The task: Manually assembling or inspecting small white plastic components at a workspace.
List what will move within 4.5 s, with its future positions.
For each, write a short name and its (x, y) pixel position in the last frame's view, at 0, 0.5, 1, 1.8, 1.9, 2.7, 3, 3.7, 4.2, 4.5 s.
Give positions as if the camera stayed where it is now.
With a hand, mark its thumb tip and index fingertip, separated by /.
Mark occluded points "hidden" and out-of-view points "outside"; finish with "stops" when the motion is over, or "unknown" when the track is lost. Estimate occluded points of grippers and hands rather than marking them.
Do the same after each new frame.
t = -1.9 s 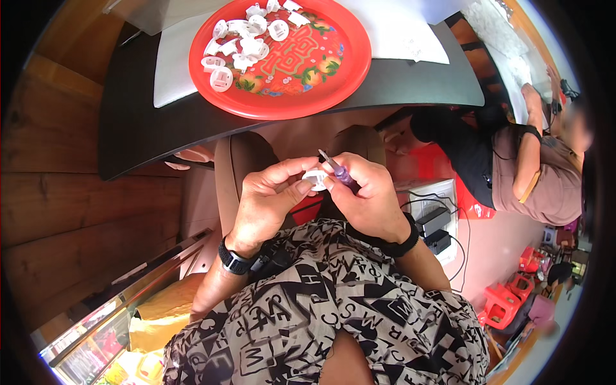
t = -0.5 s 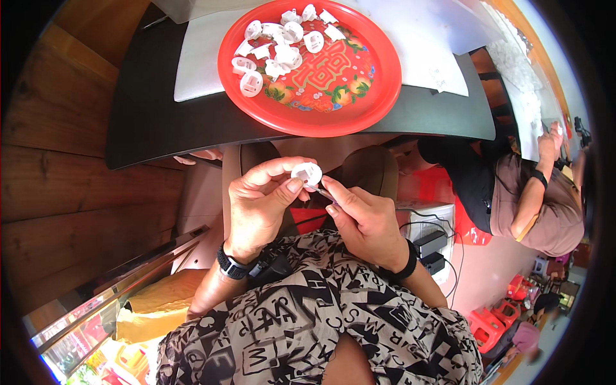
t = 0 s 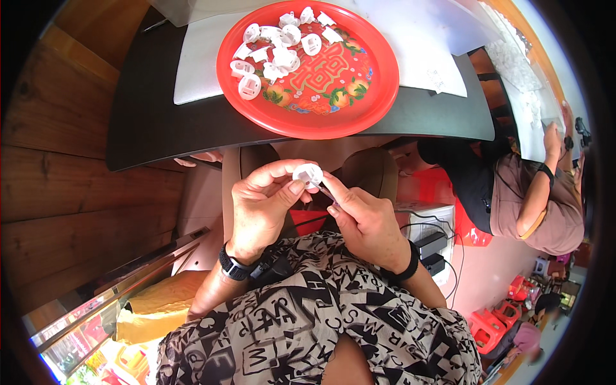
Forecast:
right hand: (334, 211)/(326, 174) (339, 211)/(326, 175) (346, 210)/(333, 173) (346, 220)/(333, 181) (347, 221)/(333, 180) (346, 221)/(335, 178) (345, 222)/(333, 180) (351, 221)/(334, 183) (335, 213)/(323, 180) (330, 214)/(318, 179)

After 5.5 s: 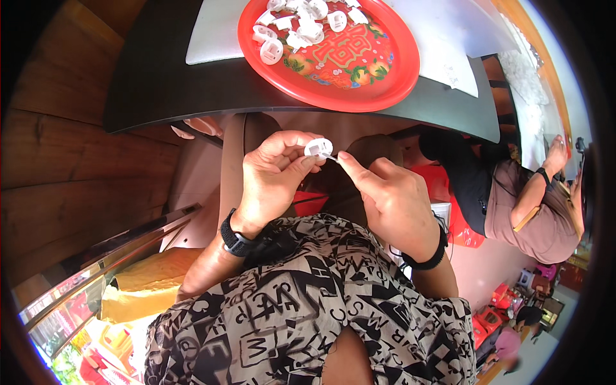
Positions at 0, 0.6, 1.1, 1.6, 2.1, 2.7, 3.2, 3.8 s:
purple-handled screwdriver: (342, 165) (351, 171) (335, 165) (355, 165) (350, 164) (343, 161) (343, 155) (345, 161)
right hand: (368, 192)/(347, 160) (361, 196)/(343, 159) (365, 188)/(344, 151) (373, 194)/(364, 153) (370, 195)/(356, 155) (368, 198)/(351, 153) (366, 185)/(352, 148) (365, 197)/(354, 155)

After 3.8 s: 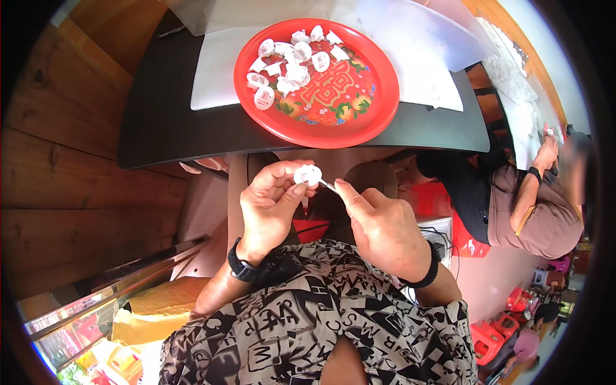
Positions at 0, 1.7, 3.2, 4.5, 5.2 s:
purple-handled screwdriver: (336, 191) (446, 67) (345, 167) (336, 209) (330, 199)
round white plastic component: (264, 98) (264, 98) (336, 177) (307, 187) (309, 185)
left hand: (304, 185)/(303, 167) (308, 196)/(302, 165) (320, 186)/(323, 162) (299, 194)/(302, 172) (303, 194)/(306, 169)
right hand: (357, 221)/(344, 184) (433, 63)/(426, 71) (347, 183)/(350, 176) (344, 221)/(337, 197) (350, 217)/(331, 179)

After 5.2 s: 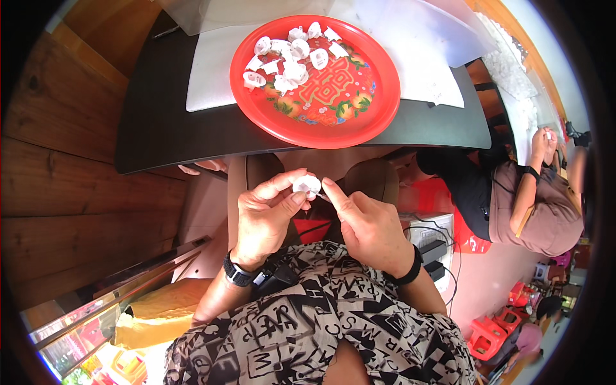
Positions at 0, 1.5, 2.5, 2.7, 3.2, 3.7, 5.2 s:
purple-handled screwdriver: (329, 200) (336, 195) (341, 197) (341, 196) (335, 195) (334, 191) (327, 203)
left hand: (302, 196)/(304, 170) (305, 190)/(306, 168) (309, 186)/(312, 167) (307, 187)/(311, 167) stops
right hand: (349, 218)/(330, 181) (351, 216)/(340, 185) (354, 209)/(331, 172) (353, 208)/(331, 172) (354, 222)/(337, 186) (353, 218)/(337, 182) (336, 220)/(324, 185)

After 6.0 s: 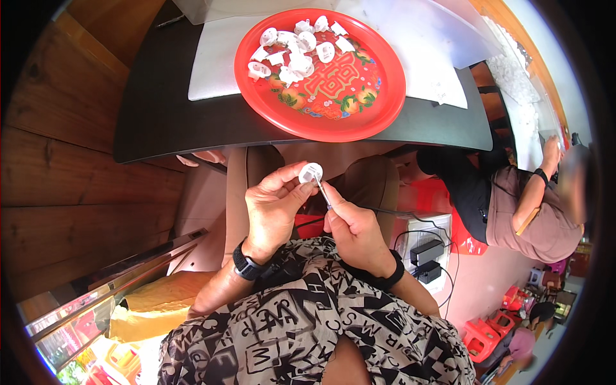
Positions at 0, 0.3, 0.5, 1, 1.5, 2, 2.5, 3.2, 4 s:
purple-handled screwdriver: (326, 197) (323, 195) (321, 192) (324, 190) (328, 189) (341, 194) (339, 196) (343, 194) (336, 201)
left hand: (310, 185)/(306, 163) (308, 186)/(306, 165) (310, 185)/(308, 167) (309, 184)/(309, 169) (311, 189)/(313, 171) (313, 190)/(316, 177) (313, 193)/(316, 179) (308, 188)/(309, 169) (310, 188)/(310, 171)
right hand: (332, 218)/(324, 183) (330, 219)/(323, 179) (332, 222)/(326, 181) (350, 213)/(332, 181) (354, 216)/(333, 184) (356, 215)/(339, 181) (353, 213)/(341, 183) (364, 224)/(351, 189) (345, 223)/(338, 187)

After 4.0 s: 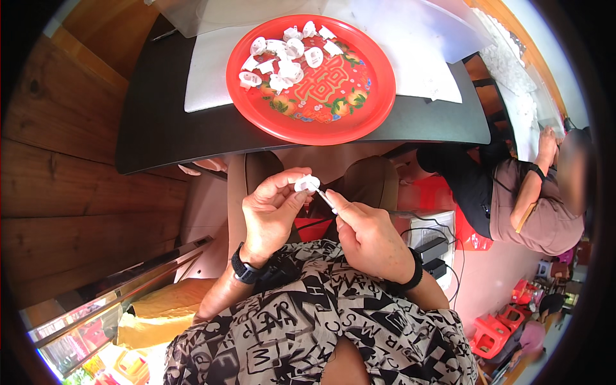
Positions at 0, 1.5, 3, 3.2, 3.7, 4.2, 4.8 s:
purple-handled screwdriver: (330, 204) (325, 203) (326, 191) (339, 179) (361, 39) (321, 42) (314, 192)
round white plastic component: (307, 184) (304, 183) (309, 192) (320, 186) hidden hidden hidden
round white plastic component: (332, 48) (332, 48) (332, 48) (332, 48) (332, 48) (330, 100) (323, 180)
left hand: (305, 193)/(304, 176) (299, 194)/(301, 176) (305, 201)/(308, 178) (302, 198)/(301, 169) (292, 184)/(289, 157) (287, 183)/(284, 159) (305, 204)/(311, 178)
right hand: (341, 225)/(331, 191) (343, 228)/(331, 197) (325, 201)/(332, 196) (338, 188)/(345, 181) (362, 45)/(371, 47) (347, 56)/(347, 56) (328, 205)/(335, 190)

